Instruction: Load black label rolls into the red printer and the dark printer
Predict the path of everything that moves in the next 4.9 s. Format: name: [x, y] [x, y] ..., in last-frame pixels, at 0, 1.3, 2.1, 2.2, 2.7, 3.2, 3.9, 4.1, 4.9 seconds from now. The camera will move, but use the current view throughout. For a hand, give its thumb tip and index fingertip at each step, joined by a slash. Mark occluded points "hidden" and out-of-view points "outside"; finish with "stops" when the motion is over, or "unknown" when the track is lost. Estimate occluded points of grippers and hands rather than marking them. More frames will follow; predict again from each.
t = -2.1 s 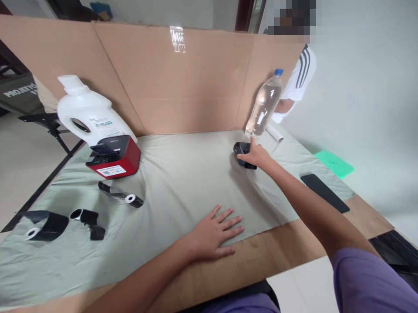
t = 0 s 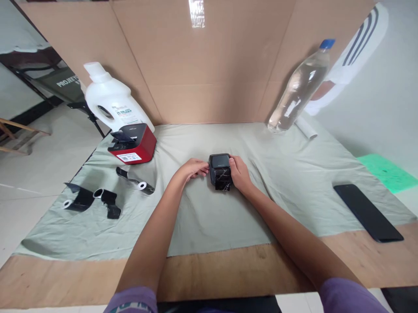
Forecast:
black label roll: hidden hidden hidden hidden [188, 167] [125, 213] stops
black label roll: [145, 187] [145, 187] [145, 187] [145, 187] [145, 187] [145, 187] [138, 178] [146, 175] [219, 162]
left hand: [212, 166]/[209, 170] [216, 148]/[213, 154] [222, 165]/[222, 160] [221, 166]/[222, 160] [193, 174]/[189, 166] [134, 215]/[132, 206] [142, 184]/[136, 174] [146, 183]/[142, 166] [212, 169]/[217, 166]
right hand: [231, 157]/[225, 157] [226, 160]/[233, 149] [229, 159]/[231, 149] [229, 159]/[231, 149] [237, 154]/[234, 150] [236, 155]/[234, 150] [234, 155]/[233, 151] [231, 159]/[233, 150] [220, 167]/[216, 163]

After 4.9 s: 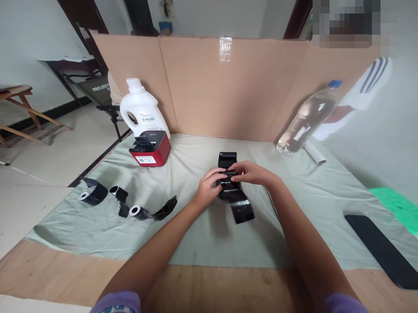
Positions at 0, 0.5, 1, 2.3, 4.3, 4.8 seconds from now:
dark label printer: [229, 181] [229, 180] [228, 179] [229, 184] [305, 168] [305, 168]
left hand: [223, 181]/[228, 178] [234, 194]/[235, 187] [231, 206]/[241, 188] [230, 200]/[245, 196] [176, 142]/[176, 139] [139, 144]/[142, 147]
right hand: [231, 180]/[227, 176] [233, 172]/[228, 168] [234, 170]/[234, 164] [230, 176]/[228, 168] [272, 162]/[275, 154] unknown

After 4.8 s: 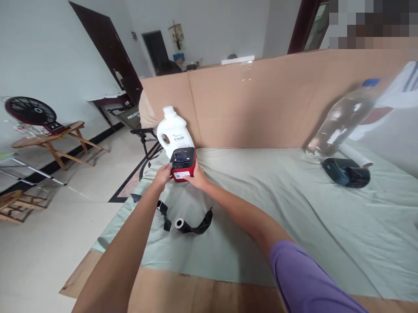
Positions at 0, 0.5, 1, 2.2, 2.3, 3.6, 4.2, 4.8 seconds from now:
red printer with black lid: [184, 164] [262, 187] [273, 197] [274, 199] stops
left hand: [174, 162]/[176, 164] [249, 197]/[240, 180] [256, 208]/[247, 190] [252, 216]/[258, 202] [252, 216]/[259, 203] [246, 213]/[254, 203] [244, 211]/[253, 203] [261, 215]/[261, 192]

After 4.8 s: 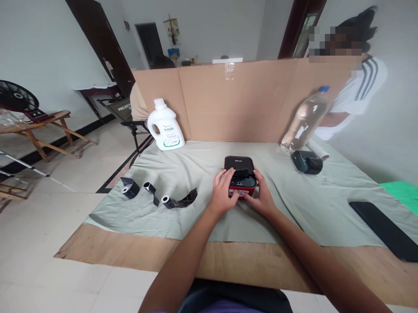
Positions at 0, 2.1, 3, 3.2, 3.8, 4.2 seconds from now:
black label roll: [150, 188] [150, 188] [157, 174] [177, 167] [223, 161] [230, 174]
left hand: [233, 190]/[234, 171] [241, 188]/[227, 169] [241, 194]/[224, 170] unknown
right hand: [243, 192]/[253, 170] [169, 164]/[171, 159] [157, 179]/[152, 171] [177, 174]/[174, 167] [224, 162]/[218, 157] [234, 177]/[220, 158]

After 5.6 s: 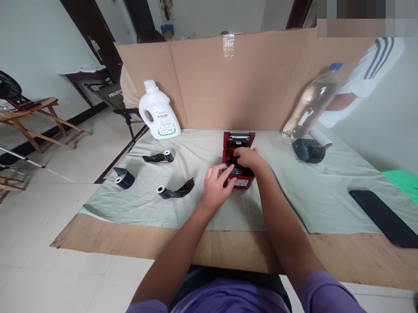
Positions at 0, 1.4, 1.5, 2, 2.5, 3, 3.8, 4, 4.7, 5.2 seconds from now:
red printer with black lid: [238, 163] [238, 166] [238, 166] [238, 166] [239, 167] [238, 166] [223, 155] [182, 138] [166, 144] [165, 144]
black label roll: [168, 156] [168, 156] [168, 156] [168, 156] [169, 157] [153, 171] stops
left hand: [234, 178]/[234, 166] [226, 159]/[225, 146] [224, 161]/[225, 149] [225, 163]/[225, 152] [168, 157]/[173, 147] [153, 171]/[153, 166] [214, 148]/[215, 150] unknown
right hand: [240, 161]/[233, 158] [251, 162]/[253, 150] [252, 162]/[253, 150] [252, 162]/[253, 150] [253, 161]/[254, 153] [253, 161]/[251, 154] [222, 171]/[232, 144] [181, 150]/[189, 128] [158, 149]/[168, 132] [282, 146]/[290, 138]

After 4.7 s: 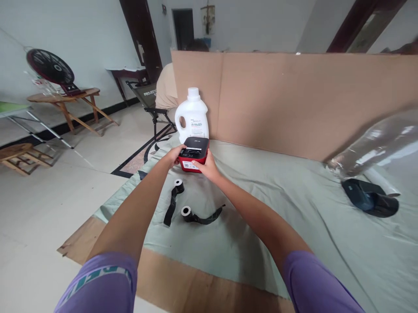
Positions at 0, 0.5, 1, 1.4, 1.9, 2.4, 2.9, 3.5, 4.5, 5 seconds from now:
dark label printer: [369, 197] [366, 196] [326, 196] [295, 195] [269, 199] [268, 201] [270, 203] [268, 202] stops
left hand: [186, 148]/[185, 152] [256, 221]/[268, 223] outside/[325, 312] outside outside outside [258, 206]/[262, 199] [248, 203]/[256, 192] [248, 202]/[254, 192] [251, 201]/[260, 197]
right hand: [188, 161]/[200, 143] [333, 185]/[343, 177] unknown

